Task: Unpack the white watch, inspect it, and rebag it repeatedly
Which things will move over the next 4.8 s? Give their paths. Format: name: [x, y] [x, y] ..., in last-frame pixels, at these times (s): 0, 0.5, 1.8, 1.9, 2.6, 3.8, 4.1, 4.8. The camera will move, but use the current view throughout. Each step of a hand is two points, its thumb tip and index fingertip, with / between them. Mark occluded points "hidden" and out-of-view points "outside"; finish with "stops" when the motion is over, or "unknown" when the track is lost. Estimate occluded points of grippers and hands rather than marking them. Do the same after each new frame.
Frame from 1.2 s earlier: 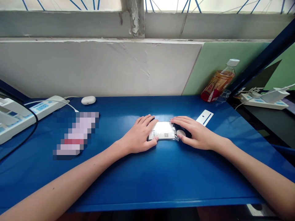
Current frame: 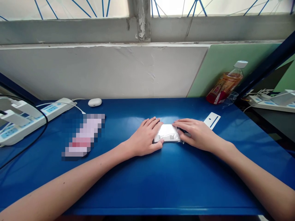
right hand: [179, 131]/[172, 127] [179, 132]/[172, 129] [180, 129]/[176, 130] [180, 130]/[175, 130] [181, 135]/[176, 129] [178, 135]/[173, 132] [184, 133]/[179, 130] [179, 137]/[175, 129]

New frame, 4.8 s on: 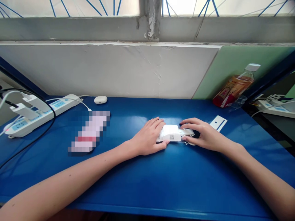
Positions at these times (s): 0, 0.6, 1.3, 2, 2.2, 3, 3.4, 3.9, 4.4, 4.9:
white wristwatch: [187, 132] [187, 133] [197, 130] [188, 128] [189, 129] [207, 115] [199, 120] [193, 125] [192, 128] [203, 110]
clear plastic bag with white label and round tag: [170, 134] [170, 134] [171, 133] [171, 134] [171, 134] [171, 135] [171, 135] [171, 135] [162, 131] [162, 131]
left hand: [168, 143]/[168, 126] [169, 143]/[167, 126] [168, 143]/[166, 126] [168, 143]/[166, 127] [168, 144]/[166, 127] [168, 144]/[167, 125] [167, 144]/[168, 123] [167, 143]/[167, 123] [180, 131]/[182, 115] [190, 117]/[189, 126]
right hand: [184, 138]/[179, 130] [184, 138]/[181, 131] [195, 133]/[194, 129] [194, 129]/[184, 126] [192, 128]/[185, 126] [201, 115]/[200, 111] [196, 123]/[194, 116] [192, 127]/[189, 123] [191, 130]/[185, 126] [202, 109]/[196, 109]

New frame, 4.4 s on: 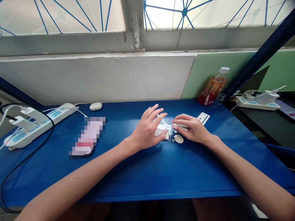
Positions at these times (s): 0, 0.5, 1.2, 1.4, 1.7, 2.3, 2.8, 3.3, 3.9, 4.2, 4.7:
white wristwatch: [177, 126] [182, 111] [170, 122] [169, 122] [167, 122] [167, 121] [169, 124] [171, 125] [169, 124] [168, 121] [169, 119]
left hand: [166, 130]/[167, 115] [172, 117]/[173, 124] [176, 128]/[186, 139] [175, 129]/[184, 139] [173, 129]/[182, 139] [171, 130]/[181, 138] [174, 132]/[178, 139] [174, 130]/[181, 144] [175, 133]/[182, 139] [173, 131]/[180, 136] [167, 126]/[180, 130]
right hand: [176, 127]/[172, 124] [180, 110]/[177, 110] [169, 110]/[158, 109] [169, 109]/[156, 112] [170, 109]/[154, 112] [172, 111]/[157, 110] [169, 113]/[164, 114] [167, 114]/[158, 113] [166, 112]/[156, 112] [167, 109]/[158, 110] [173, 107]/[161, 106]

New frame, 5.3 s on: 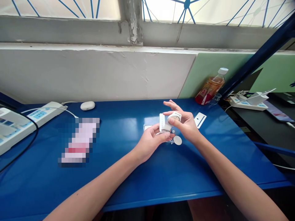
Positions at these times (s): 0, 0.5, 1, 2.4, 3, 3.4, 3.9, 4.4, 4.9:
white wristwatch: [171, 120] [165, 126] [168, 125] [167, 123] [168, 123] [168, 124] [159, 118] [162, 122] [165, 116]
clear plastic bag with white label and round tag: [149, 129] [149, 129] [149, 129] [149, 129] [149, 129] [149, 129] [149, 129] [149, 129] [156, 128]
left hand: [172, 133]/[173, 125] [173, 131]/[173, 137] [176, 134]/[178, 137] [173, 130]/[176, 138] [173, 130]/[176, 139] [173, 131]/[176, 140] [156, 125]/[157, 120] [157, 127]/[158, 116] [156, 135]/[152, 120]
right hand: [167, 120]/[163, 116] [163, 118]/[155, 120] [167, 111]/[158, 114] [187, 101]/[159, 110] [190, 101]/[161, 113] [187, 102]/[162, 114] [174, 110]/[164, 110] [165, 121]/[162, 119] [172, 114]/[168, 113]

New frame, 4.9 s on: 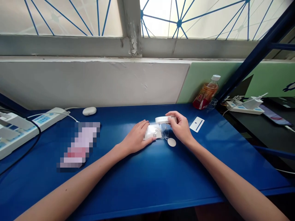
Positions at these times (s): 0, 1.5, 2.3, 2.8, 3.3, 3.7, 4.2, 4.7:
white wristwatch: [164, 120] [164, 129] [160, 131] hidden hidden hidden hidden hidden
left hand: [155, 139]/[151, 124] [154, 139]/[156, 127] stops
right hand: [170, 118]/[166, 117] [167, 132]/[163, 129] [164, 132]/[163, 130] [169, 131]/[162, 126] [168, 132]/[161, 125] [169, 127]/[165, 124] [165, 136]/[158, 130] [164, 139]/[156, 133]

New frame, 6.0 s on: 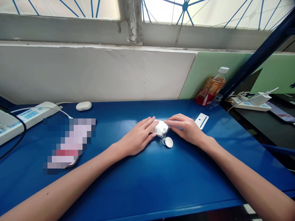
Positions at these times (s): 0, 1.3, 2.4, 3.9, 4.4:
clear plastic bag with white label and round tag: [160, 129] [163, 136] [162, 134] [162, 134] [161, 132]
left hand: [155, 135]/[160, 123] [160, 152]/[158, 121] [160, 150]/[157, 122] [160, 149]/[156, 121] [153, 132]/[154, 124]
right hand: [170, 126]/[164, 124] [168, 123]/[165, 121] [170, 149]/[165, 118] [170, 147]/[164, 119] [169, 131]/[166, 123]

